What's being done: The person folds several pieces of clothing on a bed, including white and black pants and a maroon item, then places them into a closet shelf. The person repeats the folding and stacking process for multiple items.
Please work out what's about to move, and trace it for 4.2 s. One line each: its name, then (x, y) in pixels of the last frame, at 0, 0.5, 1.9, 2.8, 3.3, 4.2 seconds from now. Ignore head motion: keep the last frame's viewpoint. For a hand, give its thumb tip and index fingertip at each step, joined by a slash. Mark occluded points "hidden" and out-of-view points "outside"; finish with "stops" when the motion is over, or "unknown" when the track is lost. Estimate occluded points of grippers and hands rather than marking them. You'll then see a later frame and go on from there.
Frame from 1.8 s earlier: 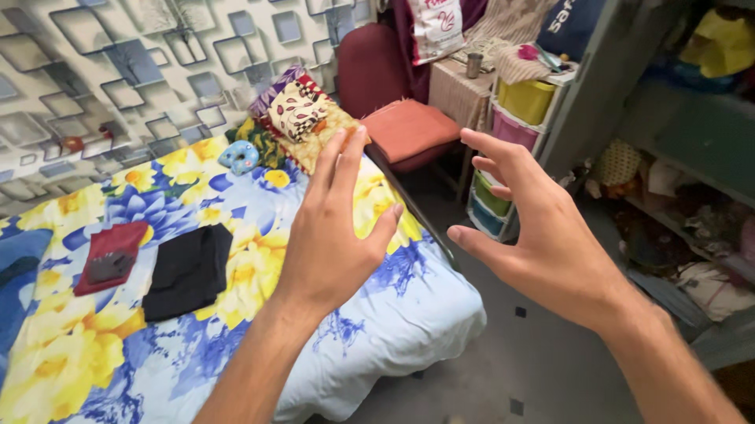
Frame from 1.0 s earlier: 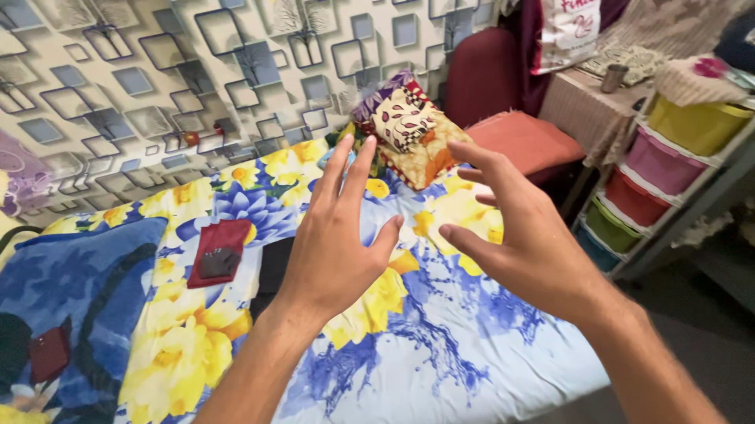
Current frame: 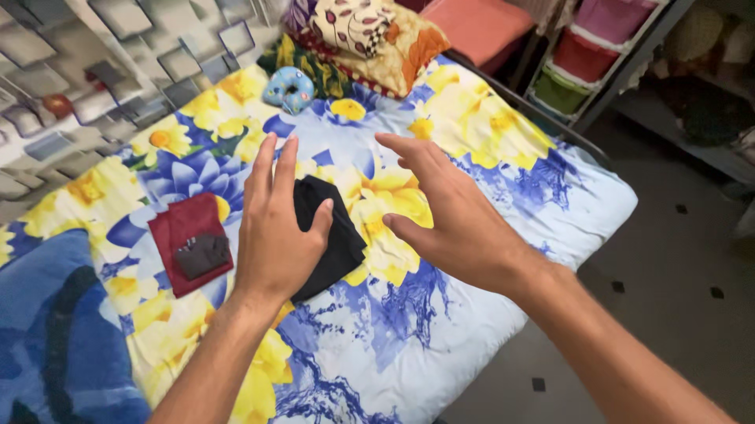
folded black pants: (330, 241) (330, 241) (309, 251) (308, 251) (374, 214) (362, 219)
left hand: (327, 208)/(288, 140) (272, 275)/(251, 233) (300, 284)/(295, 292) (300, 261)/(285, 252) (352, 236)/(332, 221) (198, 281)/(161, 289)
right hand: (387, 223)/(382, 142) (346, 259)/(340, 213) (342, 262)/(361, 242) (338, 257)/(336, 240) (406, 227)/(412, 207) (210, 285)/(225, 255)

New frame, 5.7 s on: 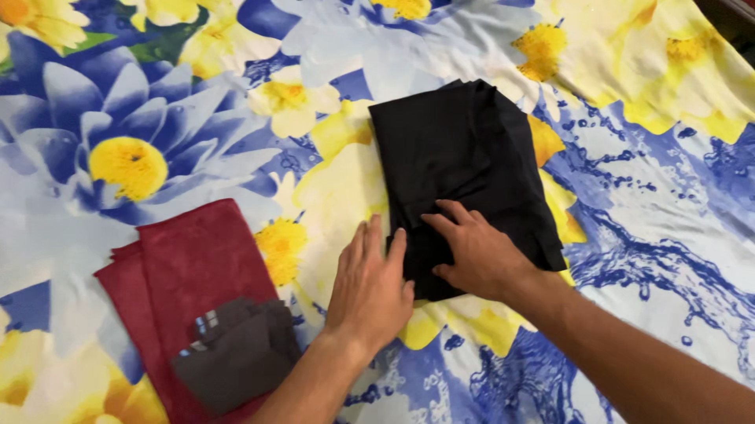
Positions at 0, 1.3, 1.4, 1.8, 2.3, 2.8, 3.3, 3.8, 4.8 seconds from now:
folded black pants: (465, 183) (471, 195) (473, 194) (470, 196) (466, 191) (465, 193) (467, 197) (470, 193) (474, 199)
left hand: (408, 283)/(397, 230) (417, 205)/(400, 224) (418, 198)/(398, 231) (414, 217)/(400, 231) (411, 218)/(398, 237) (411, 218)/(397, 237) (410, 221)/(396, 238) (409, 219)/(394, 232) (445, 211)/(424, 206)
right hand: (445, 274)/(428, 215) (510, 198)/(527, 182) (516, 190)/(526, 181) (509, 184)/(517, 181) (487, 188)/(497, 140) (498, 193)/(502, 160) (497, 199)/(517, 169) (502, 187)/(517, 147) (512, 228)/(525, 170)

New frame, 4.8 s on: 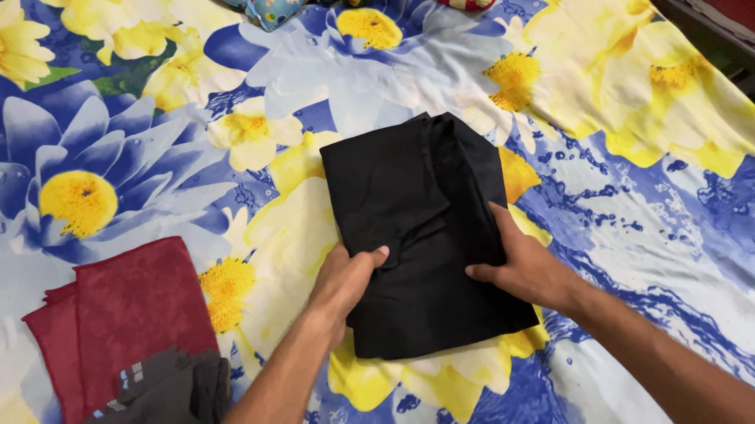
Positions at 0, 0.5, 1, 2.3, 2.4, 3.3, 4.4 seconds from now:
folded black pants: (422, 238) (424, 245) (422, 245) (422, 254) (421, 253) (417, 254) hidden
left hand: (383, 254)/(371, 243) (379, 261)/(368, 210) (376, 276)/(371, 229) (381, 253)/(371, 223) (372, 237)/(369, 205) (384, 254)/(377, 200) unknown
right hand: (469, 269)/(486, 203) (464, 285)/(451, 229) (480, 281)/(485, 236) (477, 268)/(515, 199) (472, 269)/(484, 198) (463, 284)/(453, 211) unknown

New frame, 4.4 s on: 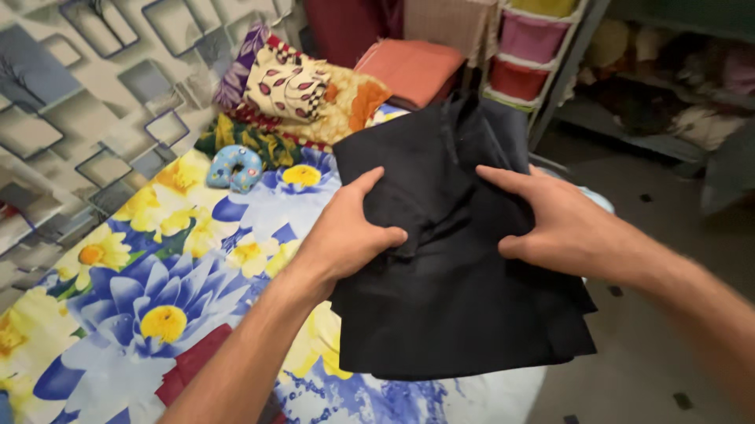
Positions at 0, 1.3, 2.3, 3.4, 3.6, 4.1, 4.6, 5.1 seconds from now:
folded black pants: (454, 241) outside outside outside outside outside outside outside
left hand: (400, 236)/(377, 170) outside outside outside outside outside outside outside
right hand: (505, 247)/(489, 170) outside outside outside outside outside outside outside

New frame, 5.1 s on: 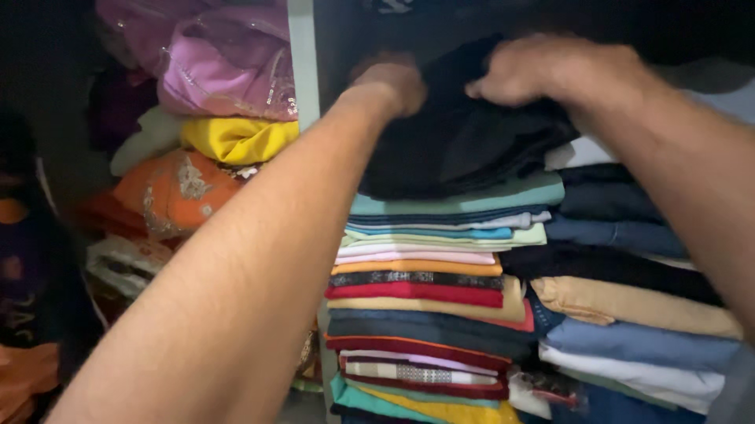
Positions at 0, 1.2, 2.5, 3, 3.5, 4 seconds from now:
folded black pants: (460, 130) (453, 107) (453, 107) hidden hidden hidden
left hand: (406, 88)/(405, 85) (467, 190)/(452, 135) unknown
right hand: (474, 85)/(507, 75) (544, 143)/(545, 113) unknown

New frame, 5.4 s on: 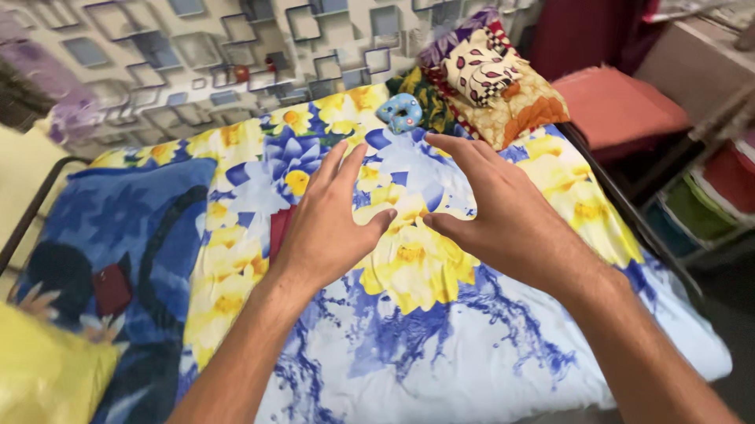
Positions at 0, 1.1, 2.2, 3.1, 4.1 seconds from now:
folded maroon cloth with gray socks: (281, 232) (281, 232) (299, 242) (514, 251) outside
left hand: (391, 215)/(360, 145) (281, 252)/(277, 224) (296, 250)/(300, 249) (507, 245)/(521, 206) outside
right hand: (426, 220)/(429, 136) (303, 247)/(312, 223) (304, 250)/(313, 230) (521, 254)/(553, 225) outside

